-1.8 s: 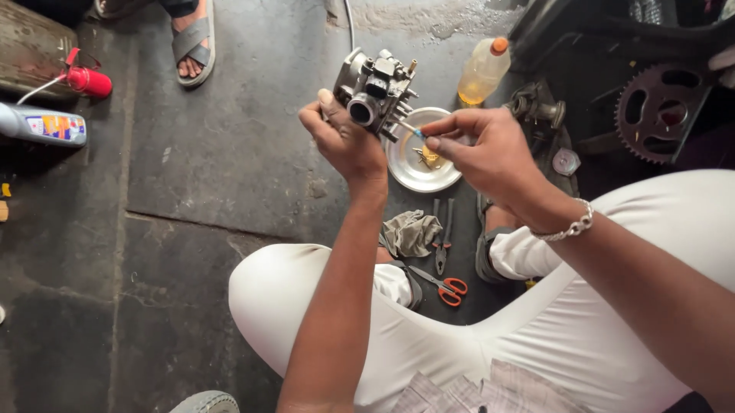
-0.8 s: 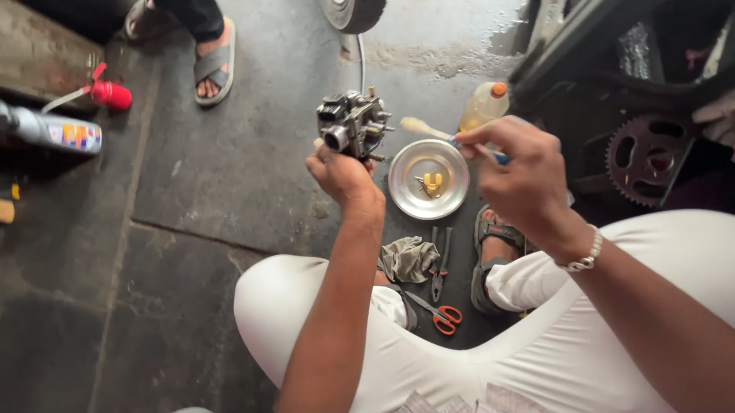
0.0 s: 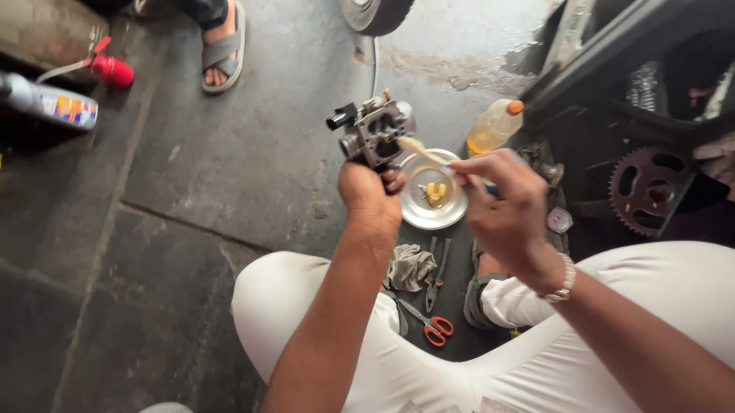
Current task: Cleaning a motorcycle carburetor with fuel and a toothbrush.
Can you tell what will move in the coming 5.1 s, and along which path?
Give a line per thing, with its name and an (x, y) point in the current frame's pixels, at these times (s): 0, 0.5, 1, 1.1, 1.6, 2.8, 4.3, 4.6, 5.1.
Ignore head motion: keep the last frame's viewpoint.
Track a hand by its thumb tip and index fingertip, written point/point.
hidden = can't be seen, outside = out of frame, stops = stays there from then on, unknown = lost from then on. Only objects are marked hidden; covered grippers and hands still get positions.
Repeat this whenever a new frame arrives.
metal motorcycle carburetor: (377, 131) (390, 141) (371, 140) (371, 141) (369, 142) (403, 162) (366, 148) (337, 155) (376, 169)
blue and white toothbrush: (455, 169) (441, 172) (448, 172) (435, 173) (428, 167) (500, 144) (502, 181) (494, 211) (477, 176)
left hand: (364, 151)/(376, 147) (376, 162)/(389, 162) (361, 161)/(375, 160) (359, 163)/(374, 160) (325, 158)/(341, 163) (343, 157)/(356, 169) (304, 147)/(323, 160) (265, 161)/(290, 164) (323, 163)/(340, 169)
right hand: (462, 177)/(456, 167) (469, 167)/(455, 169) (482, 170)/(461, 173) (467, 165)/(446, 168) (468, 162)/(450, 166) (459, 172)/(465, 159) (508, 203)/(510, 215) (516, 235)/(502, 220) (477, 178)/(472, 171)

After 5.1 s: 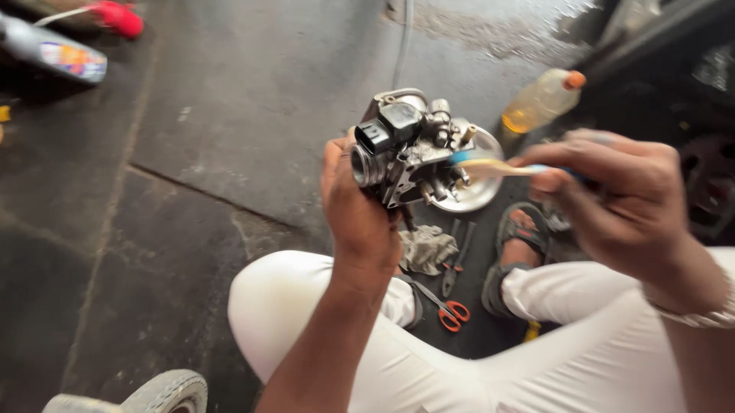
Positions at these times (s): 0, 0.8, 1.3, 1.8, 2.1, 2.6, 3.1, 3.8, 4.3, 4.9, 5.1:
metal motorcycle carburetor: (408, 149) (401, 144) (417, 120) (426, 121) (427, 125) (382, 124) (413, 100) (399, 111) (409, 118) (392, 108) (393, 103)
blue and white toothbrush: (532, 170) (530, 143) (499, 165) (481, 166) (490, 169) (520, 154) (460, 162) (535, 148) (494, 135) (501, 152) (481, 150)
left hand: (346, 138)/(365, 146) (371, 141)/(392, 148) (405, 137)/(419, 141) (414, 135)/(431, 140) (407, 141)/(427, 142) (340, 133)/(352, 135) (339, 109)/(348, 115) (345, 106)/(357, 111) (351, 111)/(359, 124) (339, 106)/(335, 119) (342, 109)/(337, 120)
right hand: (532, 173)/(525, 162) (532, 147)/(525, 145) (508, 166)/(514, 154) (496, 166)/(503, 154) (489, 170)/(496, 158) (514, 158)/(525, 148) (465, 164)/(463, 151) (532, 156)/(539, 147) (494, 139)/(504, 130) (498, 158)/(498, 150) (484, 159)/(478, 156)

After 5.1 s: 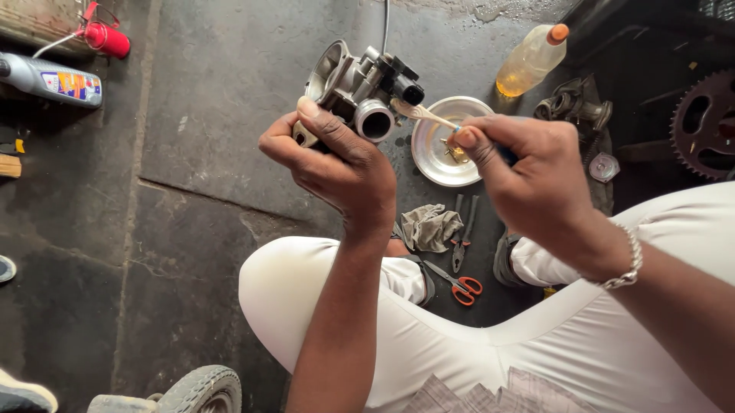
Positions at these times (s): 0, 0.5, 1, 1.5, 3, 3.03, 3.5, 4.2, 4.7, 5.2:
metal motorcycle carburetor: (361, 92) (344, 86) (412, 97) (414, 99) (350, 97) (349, 96) (369, 103) (366, 103) (361, 111) (358, 126)
blue and white toothbrush: (457, 127) (450, 130) (512, 81) (522, 84) (490, 93) (492, 85) (444, 151) (440, 147) (469, 121) (476, 124)
left hand: (309, 105)/(308, 117) (290, 106)/(292, 115) (355, 113)/(349, 122) (361, 128)/(353, 134) (291, 117)/(303, 129) (290, 118)/(301, 130) (311, 119)/(332, 126) (314, 122)/(340, 121) (338, 122)/(357, 126) (348, 131)/(369, 130)
right hand: (460, 136)/(456, 134) (457, 140)/(446, 151) (453, 124)/(463, 96) (445, 130)/(464, 92) (460, 113)/(446, 107) (478, 99)/(453, 96) (445, 150)/(435, 158) (447, 145)/(453, 142) (475, 117)/(481, 112) (470, 132)/(473, 126)

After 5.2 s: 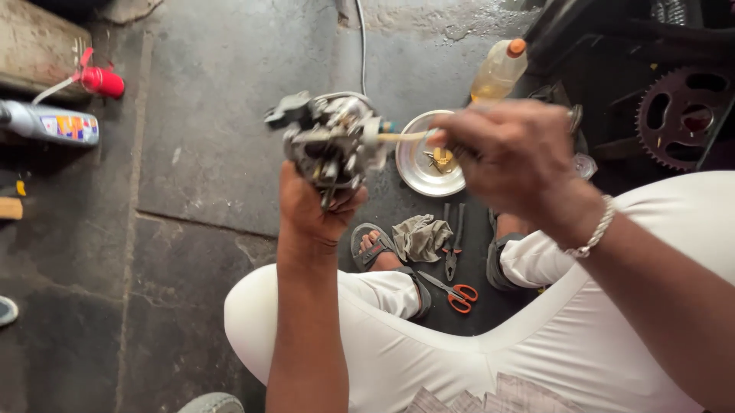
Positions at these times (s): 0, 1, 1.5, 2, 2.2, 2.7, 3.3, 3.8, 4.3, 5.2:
metal motorcycle carburetor: (330, 143) (316, 175) (321, 177) (287, 209) (281, 221) (290, 225) (328, 146) (327, 149) (318, 206) (345, 195)
blue and white toothbrush: (434, 135) (391, 200) (398, 194) (448, 149) (444, 148) (448, 146) (469, 114) (466, 113) (446, 131) (419, 198)
left hand: (321, 149)/(340, 147) (286, 149)/(320, 141) (301, 148)/(325, 165) (285, 151)/(309, 158) (302, 153)/(319, 179) (304, 157)/(322, 176) (305, 162)/(322, 163) (311, 163)/(326, 163) (283, 158)/(322, 160) (275, 160)/(305, 160)
right hand: (429, 143)/(432, 138) (387, 199)/(397, 245) (400, 198)/(409, 233) (448, 154)/(447, 154) (443, 157)/(447, 156) (446, 158)/(456, 155) (472, 125)/(453, 131) (463, 130)/(453, 130) (454, 140)/(447, 117) (423, 207)/(416, 193)

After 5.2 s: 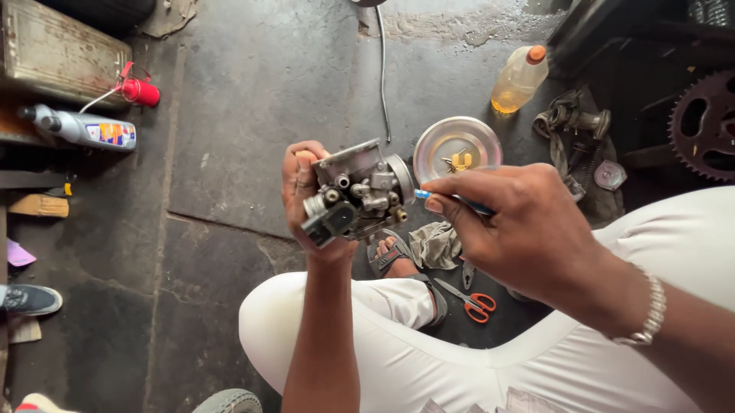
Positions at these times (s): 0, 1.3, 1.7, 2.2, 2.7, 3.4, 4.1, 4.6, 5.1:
metal motorcycle carburetor: (358, 193) (404, 247) (398, 240) (410, 255) (414, 242) (414, 231) (405, 237) (398, 247) (382, 265)
blue and white toothbrush: (427, 195) (435, 226) (484, 190) (456, 201) (453, 202) (456, 196) (461, 202) (465, 217) (474, 229)
left hand: (293, 160)/(321, 160) (412, 247)/(379, 218) (412, 247)/(371, 220) (419, 233)/(398, 221) (429, 241)/(399, 221) (426, 221)/(391, 217) (416, 208)/(394, 201) (413, 220)/(385, 211) (407, 241)/(369, 229)
right hand: (432, 204)/(425, 190) (469, 222)/(470, 222) (511, 191)/(502, 178) (479, 192)/(458, 195) (477, 195)/(476, 201) (478, 192)/(477, 194) (485, 202)/(479, 202) (492, 230)/(483, 210) (498, 230)/(479, 215)

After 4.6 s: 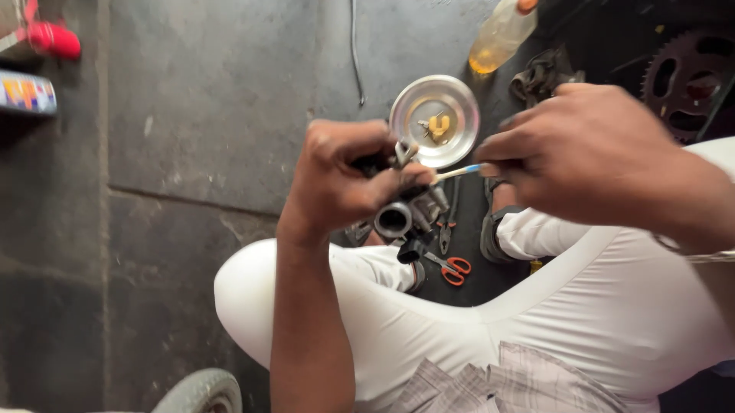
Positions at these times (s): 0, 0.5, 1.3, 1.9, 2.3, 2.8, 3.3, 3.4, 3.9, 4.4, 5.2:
metal motorcycle carburetor: (409, 204) (395, 224) (365, 144) (355, 108) (374, 93) (340, 76) (324, 72) (322, 79) (339, 77) (325, 86) (338, 88)
blue and white toothbrush: (472, 169) (481, 182) (448, 135) (427, 143) (448, 109) (459, 72) (444, 140) (457, 137) (467, 120) (477, 30) (470, 4)
left hand: (426, 173)/(392, 164) (422, 196)/(376, 185) (372, 102)/(348, 115) (380, 87)/(362, 104) (394, 78)/(373, 92) (324, 53)/(305, 70) (259, 72)/(288, 74) (258, 78)/(286, 77) (266, 79)/(293, 68) (251, 73)/(298, 55) (283, 79)/(303, 56)
right hand: (503, 181)/(490, 160) (509, 181)/(485, 167) (473, 140)/(465, 123) (445, 144)/(438, 139) (463, 122)/(455, 118) (467, 86)/(463, 94) (453, 145)/(453, 141) (460, 139)/(461, 136) (476, 118)/(480, 116) (492, 26)/(486, 25) (482, 7)/outside

